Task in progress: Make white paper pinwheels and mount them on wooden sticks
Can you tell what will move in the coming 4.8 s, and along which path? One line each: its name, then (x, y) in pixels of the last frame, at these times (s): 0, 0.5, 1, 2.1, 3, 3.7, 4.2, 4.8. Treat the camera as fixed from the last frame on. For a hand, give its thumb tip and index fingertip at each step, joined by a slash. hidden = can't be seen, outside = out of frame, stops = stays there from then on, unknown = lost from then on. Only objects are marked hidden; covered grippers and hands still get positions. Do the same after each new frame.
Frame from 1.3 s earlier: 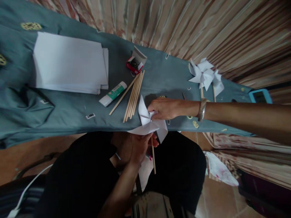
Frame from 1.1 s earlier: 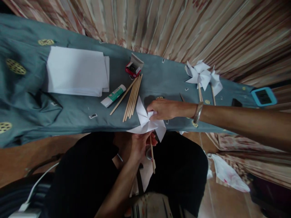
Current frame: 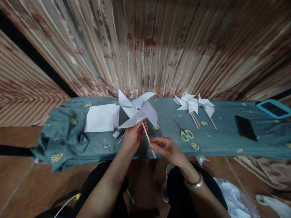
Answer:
white paper pinwheel on a wooden stick: (139, 111) (150, 104) (150, 108) (156, 108) (159, 110) (160, 110) (161, 111) (163, 113)
left hand: (145, 120)/(144, 119) (152, 124)/(151, 123) (155, 129)/(152, 127) (159, 129)/(156, 128) (159, 132)/(156, 128) (160, 131)/(158, 128) (164, 132)/(160, 130) (163, 135)/(159, 132)
right hand: (148, 145)/(148, 147) (150, 135)/(150, 138) (161, 124)/(162, 122) (162, 124)/(161, 127) (174, 120)/(177, 115) (167, 127)/(167, 122) (162, 129)/(162, 124) (177, 121)/(179, 115)

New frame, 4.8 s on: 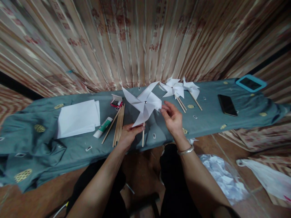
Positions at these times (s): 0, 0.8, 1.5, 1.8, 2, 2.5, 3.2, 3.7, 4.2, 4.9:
white paper pinwheel on a wooden stick: (145, 104) (142, 102) (141, 102) (143, 104) (144, 104) (141, 102) stops
right hand: (161, 109)/(163, 102) (151, 116)/(154, 111) (146, 118)/(147, 119) (161, 109)/(165, 103) (159, 111)/(162, 105) (153, 114)/(155, 110) (145, 117)/(147, 113) (146, 117)/(148, 112) (146, 117)/(145, 117) (154, 113)/(156, 108)

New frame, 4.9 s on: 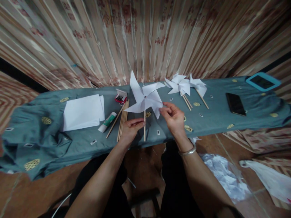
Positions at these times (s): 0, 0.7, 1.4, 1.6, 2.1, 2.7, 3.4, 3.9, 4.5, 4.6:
white paper pinwheel on a wooden stick: (145, 98) (145, 98) (144, 98) (141, 96) (137, 93) (150, 85) (209, 71) (204, 84) (201, 87) (201, 87)
left hand: (148, 122)/(145, 119) (148, 122)/(145, 118) (148, 121)/(146, 118) (147, 118)/(145, 115) (144, 116)/(141, 113) (141, 114)/(141, 113) (139, 115)/(140, 114) (142, 116)/(141, 115) (141, 120)/(142, 119) (141, 121)/(142, 119)
right hand: (160, 109)/(162, 104) (152, 112)/(153, 109) (142, 116)/(143, 113) (147, 114)/(149, 109) (141, 126)/(142, 125) (149, 120)/(150, 121) (205, 98)/(206, 100) (209, 101)/(211, 103) (203, 102)/(205, 100) (200, 102)/(200, 101)

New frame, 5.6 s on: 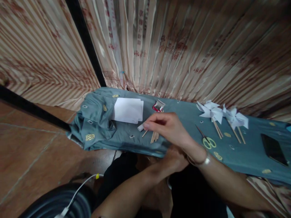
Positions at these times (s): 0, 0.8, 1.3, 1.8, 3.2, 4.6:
square white paper sheet: (127, 110) (128, 110) (133, 102) (197, 105) (187, 136) (181, 135)
left hand: (189, 151)/(188, 150) (192, 171)/(194, 170) (192, 174)/(191, 175) (186, 149)/(188, 151) (176, 143)/(180, 135) (177, 159)/(181, 145)
right hand: (141, 128)/(142, 131) (133, 116)/(134, 117) (139, 105)/(144, 112) (207, 122)/(203, 119) (191, 135)/(189, 131) (185, 133)/(182, 127)

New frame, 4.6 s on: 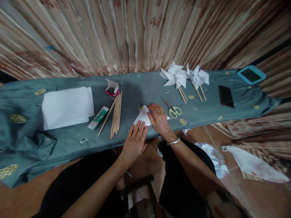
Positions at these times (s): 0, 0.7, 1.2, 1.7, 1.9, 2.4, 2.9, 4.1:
square white paper sheet: (145, 117) (148, 117) (149, 116) (148, 118) (147, 119) (146, 118) (155, 106) (147, 122)
left hand: (146, 142)/(147, 127) (145, 142)/(147, 127) (145, 142)/(147, 127) (139, 140)/(144, 128) (131, 146)/(136, 133) (131, 145)/(133, 133) (139, 134)/(138, 122) (137, 133)/(139, 132)
right hand: (148, 113)/(146, 107) (156, 118)/(158, 108) (166, 116)/(165, 108) (157, 119)/(160, 110) (162, 118)/(163, 111) (158, 119)/(160, 113) (170, 111)/(169, 111) (160, 131)/(156, 131)

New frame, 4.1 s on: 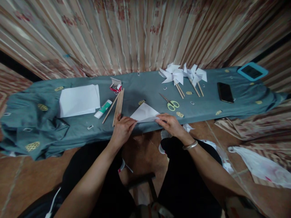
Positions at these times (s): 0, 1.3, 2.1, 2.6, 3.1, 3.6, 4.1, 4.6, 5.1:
square white paper sheet: (145, 113) (145, 112) (146, 113) (145, 114) (145, 113) (143, 103) (142, 113) (143, 97) (133, 95)
left hand: (135, 122)/(138, 123) (148, 131)/(149, 117) (143, 133)/(145, 119) (133, 138)/(133, 123) (134, 126)/(127, 111) (122, 116)/(119, 109) (125, 118)/(125, 116) (124, 100)/(119, 98) (117, 93)/(113, 93)
right hand: (156, 121)/(153, 121) (154, 113)/(154, 109) (159, 116)/(162, 106) (162, 115)/(161, 108) (153, 115)/(154, 111) (158, 113)/(158, 113) (157, 123)/(155, 122) (172, 107)/(171, 104) (169, 109)/(168, 105)

